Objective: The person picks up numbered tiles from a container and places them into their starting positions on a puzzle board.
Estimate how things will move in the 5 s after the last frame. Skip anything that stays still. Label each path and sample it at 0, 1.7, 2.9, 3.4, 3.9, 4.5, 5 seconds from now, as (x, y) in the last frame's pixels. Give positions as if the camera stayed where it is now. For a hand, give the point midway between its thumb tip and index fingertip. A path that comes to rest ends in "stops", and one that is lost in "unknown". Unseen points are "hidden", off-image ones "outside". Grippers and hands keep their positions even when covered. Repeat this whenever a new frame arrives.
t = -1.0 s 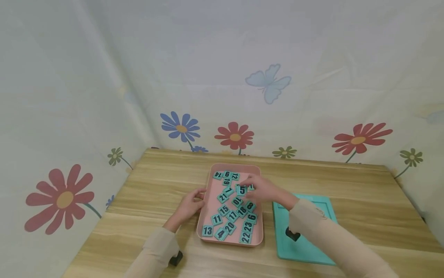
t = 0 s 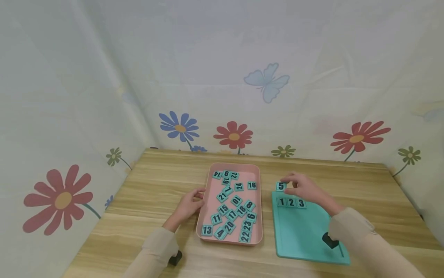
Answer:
teal number 5 tile: (281, 186) (312, 204) stops
right hand: (276, 185) (306, 201) (304, 200) (294, 191) (268, 180) (232, 167) (223, 167)

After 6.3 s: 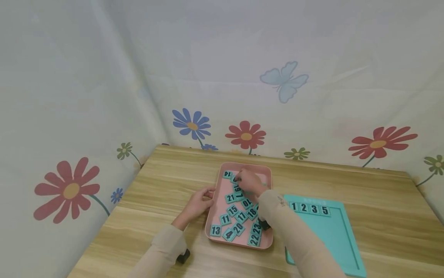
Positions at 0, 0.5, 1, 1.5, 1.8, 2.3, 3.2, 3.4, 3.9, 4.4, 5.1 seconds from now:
teal number 6 tile: (236, 178) (236, 176) (237, 177) (236, 179) (237, 177) (243, 176) (290, 180) (301, 185) (326, 196) (337, 207) (337, 212)
right hand: (232, 180) (230, 180) (232, 179) (233, 178) (232, 179) (239, 176) (285, 179) (295, 183) (319, 193) (330, 205) (330, 210)

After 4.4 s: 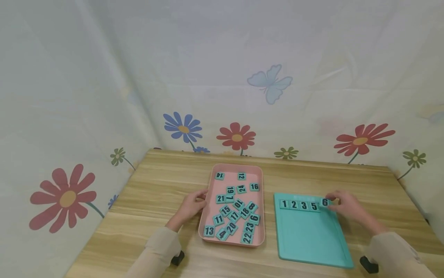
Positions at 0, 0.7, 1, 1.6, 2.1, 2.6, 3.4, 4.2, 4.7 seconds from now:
right hand: (318, 201) (319, 206) (318, 206) (315, 200) (302, 190) (283, 186) (257, 187) (236, 192) (230, 195)

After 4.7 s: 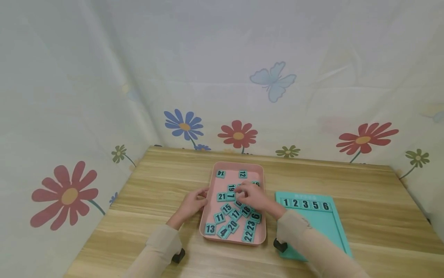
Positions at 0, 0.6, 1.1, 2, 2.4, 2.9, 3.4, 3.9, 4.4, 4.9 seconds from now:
teal number 7 tile: (230, 196) (230, 196) (230, 195) (233, 193) (233, 189) (245, 186) (267, 190) (281, 199) (287, 208) (287, 212)
right hand: (231, 194) (226, 197) (224, 197) (226, 192) (228, 188) (241, 185) (262, 188) (275, 197) (280, 206) (282, 209)

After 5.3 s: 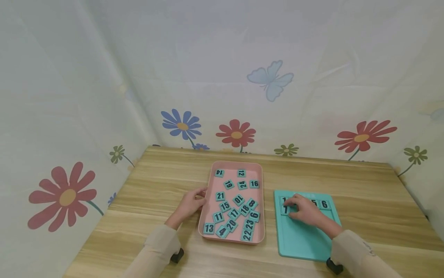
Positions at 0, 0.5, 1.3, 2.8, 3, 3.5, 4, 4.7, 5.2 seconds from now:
teal number 8 tile: (252, 203) (252, 203) (252, 203) (251, 202) (251, 202) (252, 199) (260, 192) (284, 195) (295, 203)
right hand: (280, 208) (278, 206) (265, 193) (245, 202) (245, 201) (245, 199) (254, 192) (279, 194) (289, 202)

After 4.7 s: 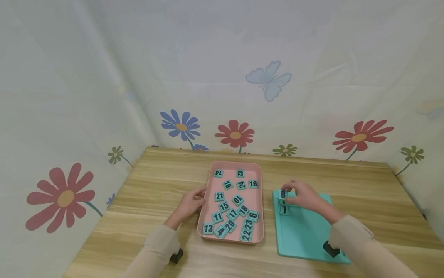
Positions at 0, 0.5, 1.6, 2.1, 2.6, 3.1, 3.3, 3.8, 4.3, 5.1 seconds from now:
teal number 8 tile: (283, 195) (294, 203) (295, 210) stops
right hand: (277, 193) (288, 202) (288, 209) (288, 208) (284, 202) (275, 201) (270, 202) (253, 207) (247, 212) (246, 209)

